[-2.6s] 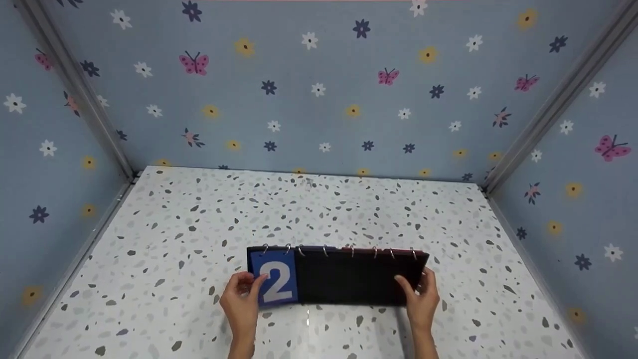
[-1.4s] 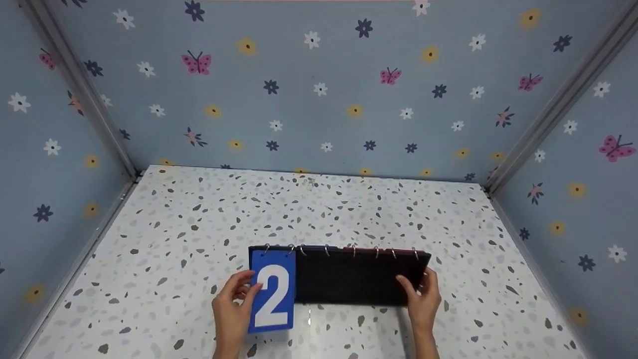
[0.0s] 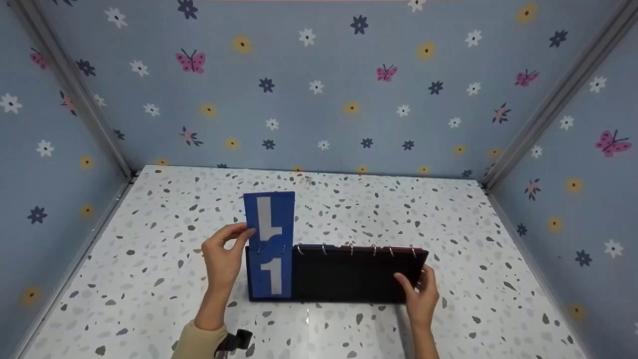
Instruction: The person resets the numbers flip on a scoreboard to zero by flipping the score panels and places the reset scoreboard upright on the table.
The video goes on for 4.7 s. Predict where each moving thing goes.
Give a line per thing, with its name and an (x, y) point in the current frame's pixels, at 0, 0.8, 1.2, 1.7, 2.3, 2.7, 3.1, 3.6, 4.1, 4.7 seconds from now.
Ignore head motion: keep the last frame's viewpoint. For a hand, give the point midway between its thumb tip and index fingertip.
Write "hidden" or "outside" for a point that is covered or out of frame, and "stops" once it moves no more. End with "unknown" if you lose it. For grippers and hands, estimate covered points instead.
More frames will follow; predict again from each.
left hand: (243, 223) (250, 214) (248, 216) (244, 223) (238, 244) (245, 263) (251, 269) (247, 273) (235, 261) (243, 221)

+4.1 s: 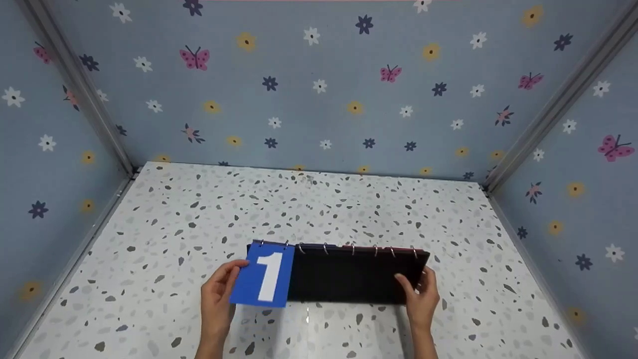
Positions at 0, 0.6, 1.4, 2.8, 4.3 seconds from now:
flip scoreboard with red and blue number cards: (338, 274) (338, 274) (338, 275) (338, 274) (321, 266)
left hand: (237, 259) (245, 219) (247, 210) (255, 257) (253, 219)
right hand: (400, 263) (399, 264) (399, 263) (399, 268) (389, 298)

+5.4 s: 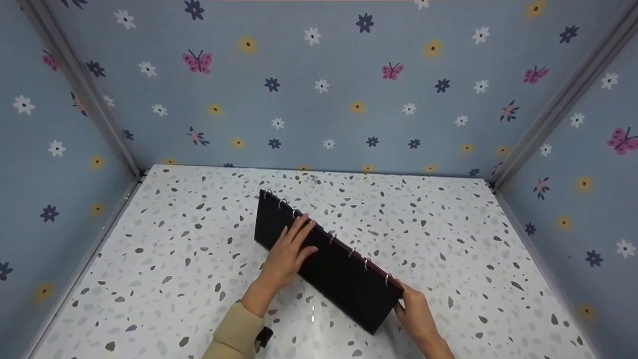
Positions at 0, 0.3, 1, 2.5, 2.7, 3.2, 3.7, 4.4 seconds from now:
flip scoreboard with red and blue number cards: (322, 263) (323, 254) (327, 251) (338, 251) (337, 250) (328, 253) stops
left hand: (308, 229) (311, 216) (335, 249) (300, 298) (285, 291) (251, 265) (233, 268) (247, 266)
right hand: (383, 284) (369, 295) (366, 296) (388, 252) (389, 244) (384, 224) (376, 214) (381, 228)

